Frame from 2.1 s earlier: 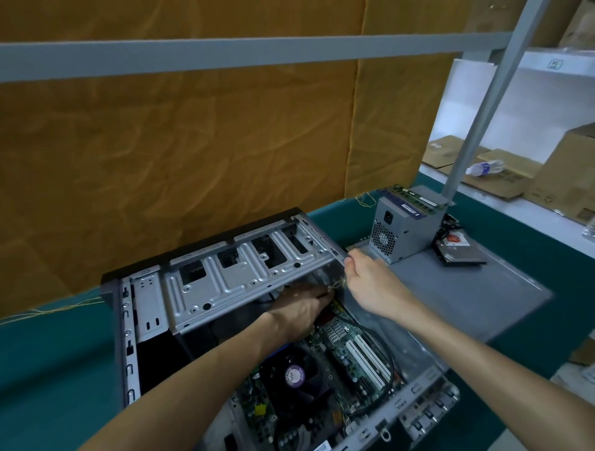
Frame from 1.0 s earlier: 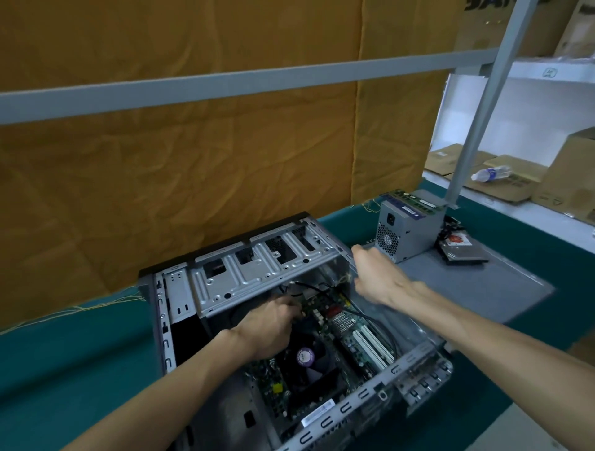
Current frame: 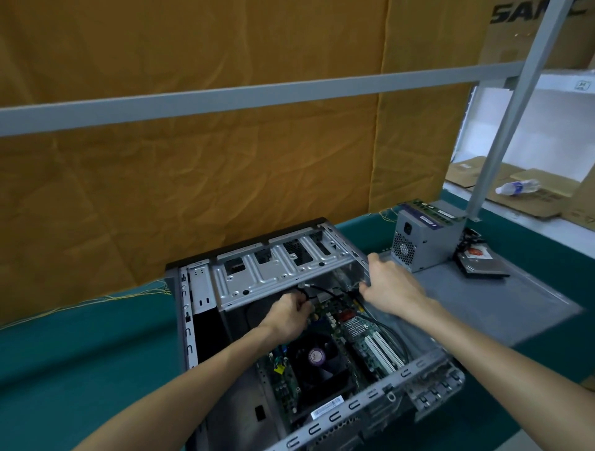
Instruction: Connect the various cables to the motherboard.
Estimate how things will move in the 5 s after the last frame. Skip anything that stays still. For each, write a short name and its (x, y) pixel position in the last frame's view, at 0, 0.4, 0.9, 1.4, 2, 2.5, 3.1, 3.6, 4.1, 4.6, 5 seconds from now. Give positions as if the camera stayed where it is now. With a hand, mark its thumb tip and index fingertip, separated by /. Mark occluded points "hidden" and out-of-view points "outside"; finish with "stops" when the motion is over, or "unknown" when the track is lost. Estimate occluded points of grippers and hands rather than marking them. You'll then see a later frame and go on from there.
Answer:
black cable with yellow connector: (280, 363) (262, 358) (331, 320) (338, 304) (342, 301) (352, 305) (362, 289) (360, 279) (355, 275) (358, 310) (357, 300)
black cable with orange connector: (392, 332) (392, 332) (392, 332) (392, 332) (386, 353) (378, 351) hidden hidden hidden hidden hidden
left hand: (308, 299)/(308, 313) (291, 312)/(299, 308) (319, 295)/(332, 307) (345, 320)/(329, 316) (332, 323)/(349, 322) (341, 301)/(348, 312) (342, 308)/(361, 278) (354, 280)/(361, 280) (349, 274)/(361, 274) (361, 312)/(358, 308) (365, 301)/(364, 295)
right hand: (361, 280)/(370, 270) (362, 280)/(371, 270) (359, 280)/(370, 270) (367, 314)/(355, 312) (358, 297)/(346, 287) (362, 326)/(359, 317) (357, 296)/(352, 287) (358, 279)/(354, 279) (355, 272)/(349, 275) (383, 253)/(375, 256) (388, 257)/(379, 258)

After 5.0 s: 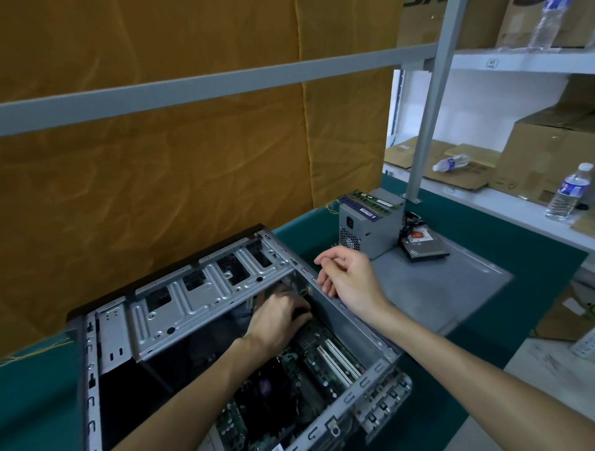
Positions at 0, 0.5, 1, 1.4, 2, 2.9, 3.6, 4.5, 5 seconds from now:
left hand: (311, 310)/(310, 303) (308, 312)/(303, 310) (309, 319)/(297, 297) (317, 311)/(305, 290) (311, 314)/(311, 308) stops
right hand: (326, 262)/(316, 266) (324, 263)/(315, 266) (322, 263)/(313, 267) (318, 263)/(309, 267) (318, 253)/(306, 254) (316, 258)/(307, 263) (310, 261)/(305, 265) (307, 263)/(305, 264) (307, 265)/(306, 265)

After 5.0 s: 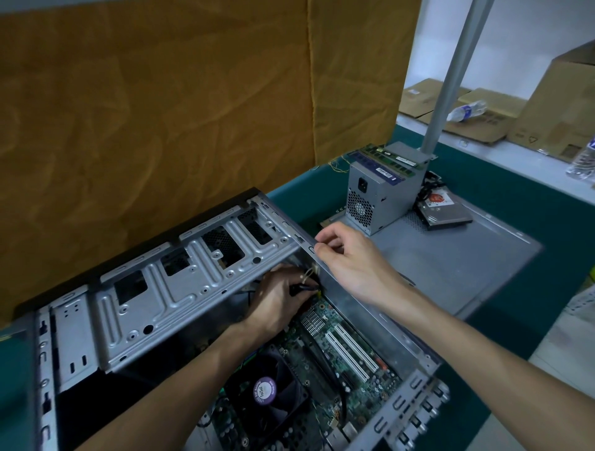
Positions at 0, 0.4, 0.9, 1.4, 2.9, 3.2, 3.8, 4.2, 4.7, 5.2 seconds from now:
left hand: (317, 292)/(319, 288) (318, 292)/(320, 288) (319, 294)/(322, 287) (318, 294)/(321, 288) (307, 297)/(316, 292) (312, 301)/(320, 275) (309, 313)/(325, 287) (294, 315)/(324, 284) (293, 316)/(321, 288) (297, 306)/(314, 287)
right hand: (316, 242)/(314, 242) (315, 242)/(315, 242) (314, 241)/(314, 241) (315, 242)/(315, 242) (315, 242)/(315, 242) (315, 242)/(315, 242) (316, 241)/(316, 243) (315, 241)/(316, 246) (318, 241)/(318, 235) (349, 342)/(326, 290)

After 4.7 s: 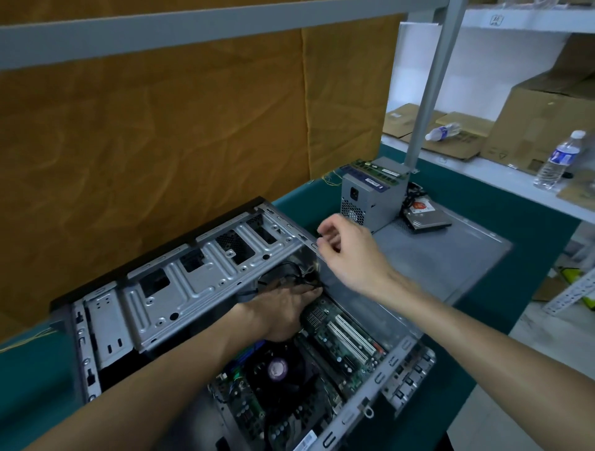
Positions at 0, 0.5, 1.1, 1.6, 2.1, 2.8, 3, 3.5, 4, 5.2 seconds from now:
left hand: (297, 309)/(322, 284) (301, 300)/(315, 284) (295, 301)/(319, 288) (296, 298)/(317, 287) (299, 299)/(316, 281) (294, 300)/(321, 281) (292, 301)/(319, 280) (293, 301)/(320, 278) (293, 301)/(320, 278) (288, 296)/(309, 285)
right hand: (320, 237)/(319, 233) (349, 327)/(327, 285) (339, 329)/(330, 296) (334, 320)/(332, 332) (328, 323)/(319, 282) (339, 319)/(319, 288) (338, 318)/(318, 288) (333, 319)/(320, 291) (336, 322)/(330, 318) (325, 301)/(318, 278)

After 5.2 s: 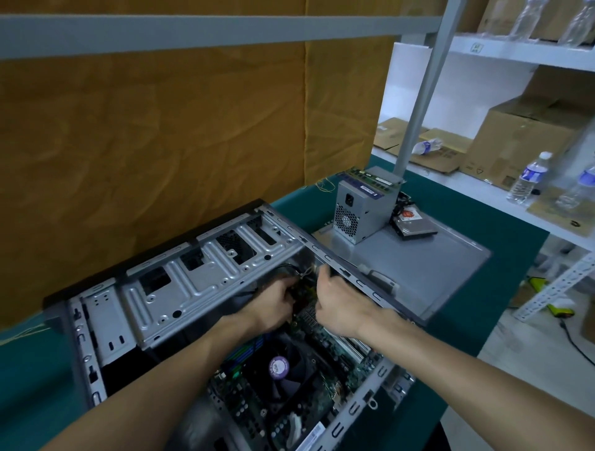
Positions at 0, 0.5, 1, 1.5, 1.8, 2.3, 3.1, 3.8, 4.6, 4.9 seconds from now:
open desktop computer case: (242, 346) (242, 346) (242, 346) (242, 346) (242, 346) (242, 346) (242, 346) (245, 347) (197, 369) (198, 369)
black cable with yellow connector: (302, 287) (302, 284) (302, 282) (303, 281) (304, 281) (304, 282) (303, 281) (236, 290) stops
black cable with orange connector: (325, 356) (333, 347) (343, 342) (340, 348) (331, 347) (327, 345) (364, 346) (289, 271) stops
left hand: (286, 296)/(306, 286) (298, 278)/(306, 278) (301, 277)/(306, 277) (297, 278)/(300, 276) (298, 275)/(298, 275) (294, 284)/(309, 277) (284, 296)/(298, 283) (287, 277)/(297, 249) (209, 305)/(214, 255) (190, 314)/(208, 256)
right hand: (323, 302)/(316, 279) (321, 295)/(311, 296) (309, 294)/(309, 294) (323, 299)/(313, 296) (328, 292)/(319, 270) (314, 300)/(311, 276) (339, 305)/(332, 282) (324, 278)/(335, 256) (291, 271)/(292, 263) (313, 265)/(311, 266)

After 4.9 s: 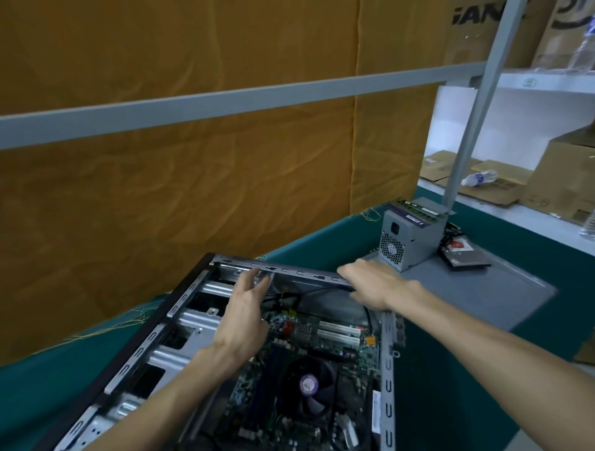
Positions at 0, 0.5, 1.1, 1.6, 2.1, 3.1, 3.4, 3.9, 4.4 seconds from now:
open desktop computer case: (253, 370) (260, 365) (263, 359) stops
black cable with orange connector: (335, 289) (337, 305) (362, 311) (352, 302) (353, 301) (340, 285) (344, 295) stops
left hand: (250, 319)/(267, 270) (340, 322)/(338, 326) (370, 328)/(364, 329) (359, 300)/(357, 310) (358, 306)/(359, 308) (353, 307)/(350, 306) (351, 308)/(347, 308) (353, 305)/(352, 302) (356, 305)/(351, 302)
right hand: (358, 286)/(357, 286) (339, 277)/(336, 273) (349, 262)/(343, 272) (348, 278)/(348, 290) (351, 300)/(344, 291) (363, 254)/(356, 252) (378, 259)/(368, 257) (376, 262)/(368, 259) (374, 263)/(366, 262)

